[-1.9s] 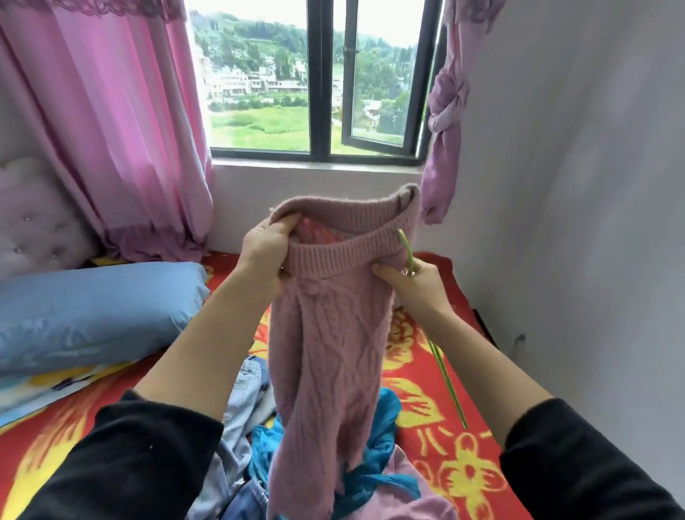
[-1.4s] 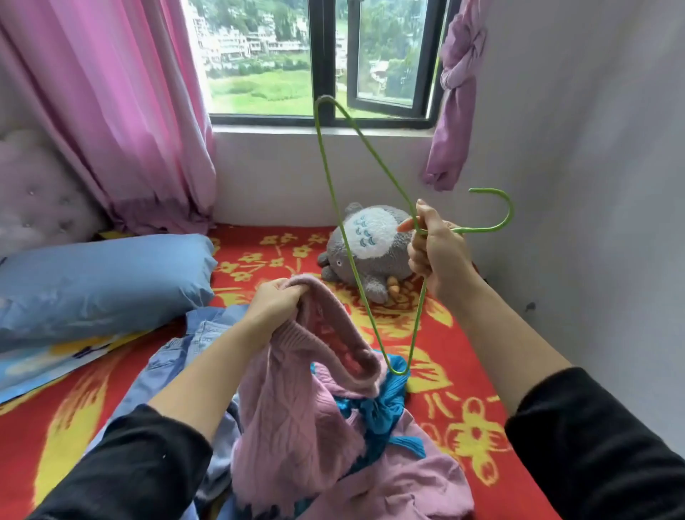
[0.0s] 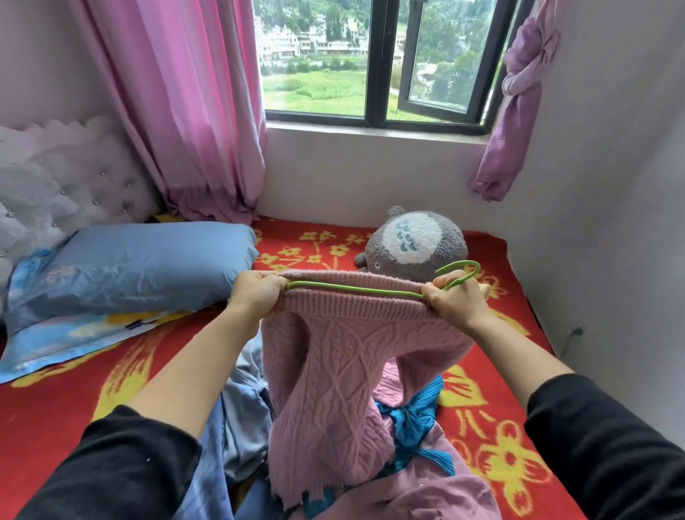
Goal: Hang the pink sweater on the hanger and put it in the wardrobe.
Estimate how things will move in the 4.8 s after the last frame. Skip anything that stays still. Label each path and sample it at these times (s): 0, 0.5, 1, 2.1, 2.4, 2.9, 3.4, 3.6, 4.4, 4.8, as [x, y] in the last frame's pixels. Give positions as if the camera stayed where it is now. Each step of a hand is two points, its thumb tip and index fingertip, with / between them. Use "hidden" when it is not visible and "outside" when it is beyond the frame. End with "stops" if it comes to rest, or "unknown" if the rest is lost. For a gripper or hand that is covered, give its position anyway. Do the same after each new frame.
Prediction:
pink cable-knit sweater: [332, 386] [337, 385] [341, 366] outside hidden hidden hidden hidden hidden hidden
green wire hanger: [369, 291] [377, 275] [338, 211] hidden hidden hidden hidden hidden hidden hidden
left hand: [283, 285]/[293, 283] [309, 265]/[305, 275] [282, 245]/[262, 251] unknown
right hand: [425, 282]/[439, 302] [370, 267]/[386, 284] [317, 196]/[355, 212] unknown

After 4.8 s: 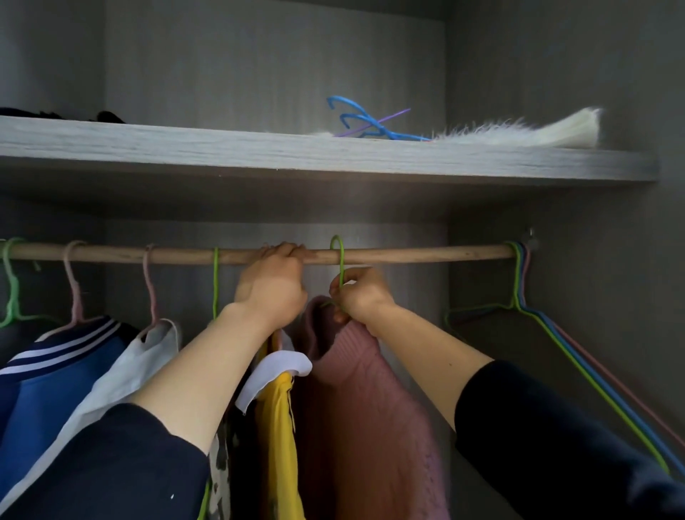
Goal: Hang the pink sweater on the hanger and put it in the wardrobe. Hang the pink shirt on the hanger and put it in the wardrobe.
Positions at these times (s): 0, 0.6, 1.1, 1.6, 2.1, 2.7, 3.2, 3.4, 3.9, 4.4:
pink cable-knit sweater: [369, 429] [340, 457] [340, 457] [340, 457] [340, 457] [340, 457] [340, 457] hidden hidden hidden
green wire hanger: [341, 273] [326, 299] [326, 299] [326, 299] [326, 299] [326, 299] hidden hidden hidden hidden
green wire hanger: [535, 322] [535, 322] [526, 367] [521, 360] [484, 364] outside hidden hidden hidden hidden
left hand: [293, 275]/[304, 237] [312, 266]/[311, 239] [394, 270]/[389, 239] [392, 277]/[388, 235] [394, 281]/[390, 234] [535, 381]/[505, 327] unknown
right hand: [339, 293]/[330, 296] [339, 287]/[341, 283] [503, 296]/[495, 283] [508, 308]/[507, 294] [456, 299]/[462, 312] outside unknown

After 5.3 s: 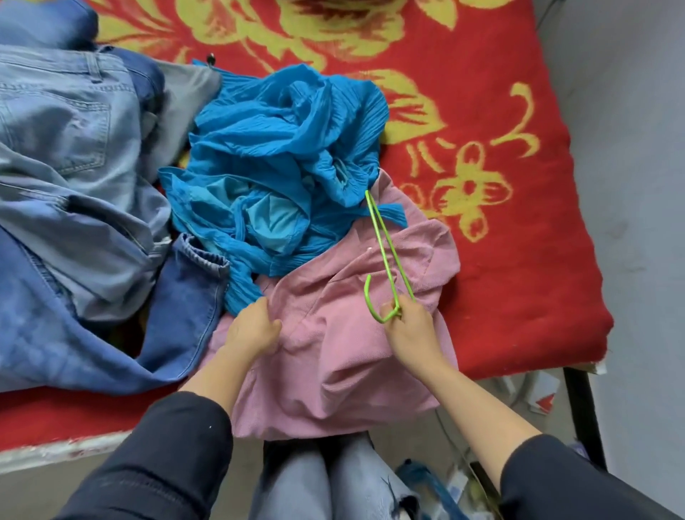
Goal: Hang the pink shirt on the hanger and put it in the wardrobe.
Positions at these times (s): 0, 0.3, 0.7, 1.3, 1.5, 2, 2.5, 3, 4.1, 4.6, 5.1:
green wire hanger: [394, 279] [393, 322] [408, 313] hidden hidden hidden hidden hidden outside hidden hidden
pink button-up shirt: [337, 343] [342, 364] [332, 371] [429, 445] hidden hidden hidden hidden hidden hidden hidden
left hand: [276, 320]/[271, 315] [337, 371]/[315, 380] [300, 310]/[323, 301] [461, 163]/[436, 150] unknown
right hand: [390, 311]/[392, 322] [335, 302]/[346, 337] [391, 298]/[395, 308] outside unknown

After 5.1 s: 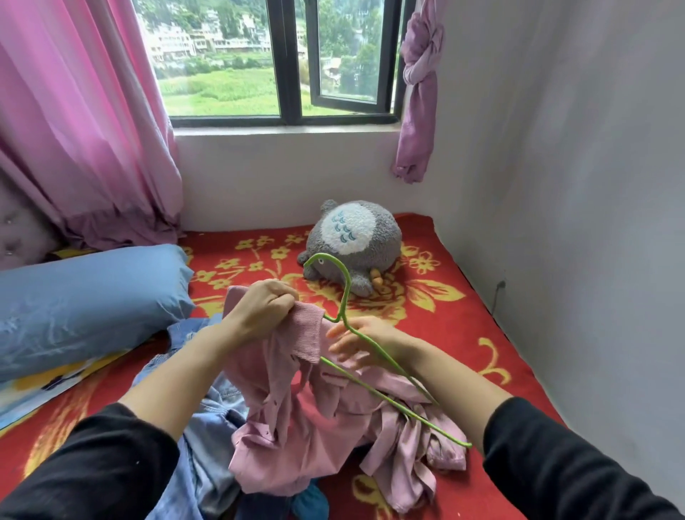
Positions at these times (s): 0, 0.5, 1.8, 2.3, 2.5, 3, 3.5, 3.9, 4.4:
green wire hanger: [359, 359] [350, 367] [341, 299] [321, 230] [302, 173] [87, 2] hidden hidden hidden
pink button-up shirt: [321, 407] [309, 414] [348, 389] [314, 337] [299, 320] [231, 339] outside hidden hidden
left hand: [287, 300]/[275, 313] [274, 320]/[263, 325] [298, 291]/[302, 297] [277, 224]/[283, 218] [242, 178]/[255, 174] outside unknown
right hand: [336, 345]/[326, 341] [306, 330]/[310, 333] [368, 307]/[362, 296] [345, 219]/[339, 193] [294, 155]/[299, 167] outside/[125, 21] unknown

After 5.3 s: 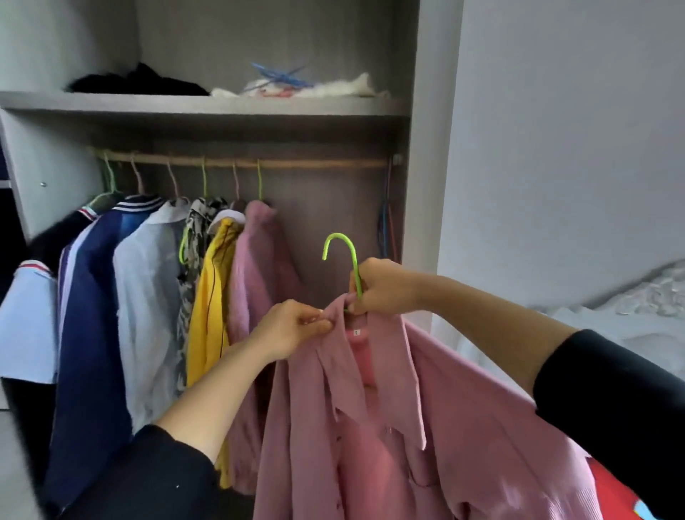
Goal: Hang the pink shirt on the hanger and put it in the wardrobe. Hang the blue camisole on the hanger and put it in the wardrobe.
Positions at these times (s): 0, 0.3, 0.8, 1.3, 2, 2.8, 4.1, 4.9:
green wire hanger: [356, 295] [328, 246] [316, 190] [301, 167] [287, 166] [287, 166] [287, 166] hidden
pink button-up shirt: [391, 429] [365, 363] [326, 276] [310, 244] [313, 260] [313, 260] [313, 260] hidden
blue wire hanger: [383, 225] [383, 225] [383, 225] [383, 225] [383, 225] [374, 233] [350, 354] hidden
left hand: [331, 322]/[327, 329] [316, 278]/[320, 272] [286, 197]/[287, 178] [273, 169]/[284, 148] [281, 161]/[279, 162] [288, 166]/[282, 160] [319, 252]/[325, 241] outside
right hand: [350, 306]/[364, 308] [331, 258]/[337, 255] [313, 202]/[318, 198] [302, 173]/[307, 172] [313, 183]/[317, 195] [369, 191]/[377, 186] [343, 278]/[338, 286] unknown

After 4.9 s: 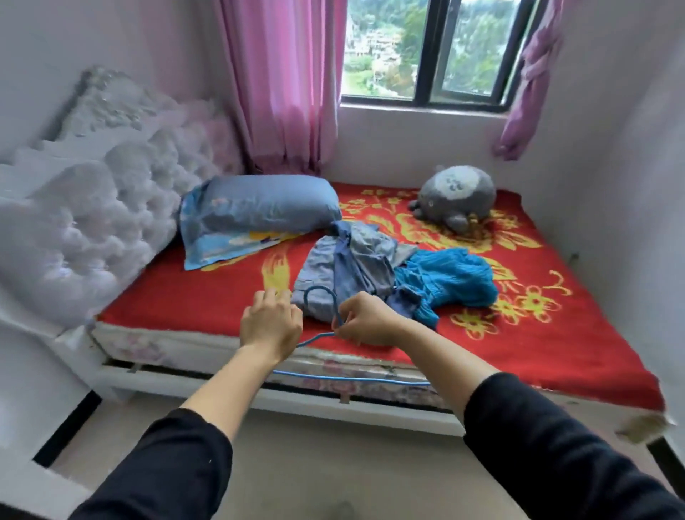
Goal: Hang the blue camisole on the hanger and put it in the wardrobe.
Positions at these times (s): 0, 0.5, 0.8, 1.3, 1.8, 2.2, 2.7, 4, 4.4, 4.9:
blue wire hanger: [342, 359] [441, 292] [475, 280] [507, 254] [492, 271] [491, 283] [496, 277] [498, 250] [525, 193] [563, 129]
blue camisole: [444, 279] [444, 279] [444, 279] [444, 279] [451, 282] [447, 289] [449, 290] [458, 272] [469, 249] [471, 182]
left hand: [291, 303]/[287, 297] [405, 279]/[403, 278] [433, 275]/[429, 275] [448, 277]/[441, 277] [457, 270]/[453, 266] [449, 311]/[442, 313] [455, 286]/[451, 289] [426, 256]/[426, 254] [433, 213]/[426, 213] [448, 111]/[447, 110]
right hand: [342, 331]/[340, 334] [448, 283]/[447, 281] [483, 269]/[478, 266] [511, 256]/[503, 254] [497, 273]/[490, 271] [466, 269]/[474, 278] [484, 269]/[488, 270] [483, 251]/[485, 249] [505, 187]/[512, 188] [540, 110]/[546, 118]

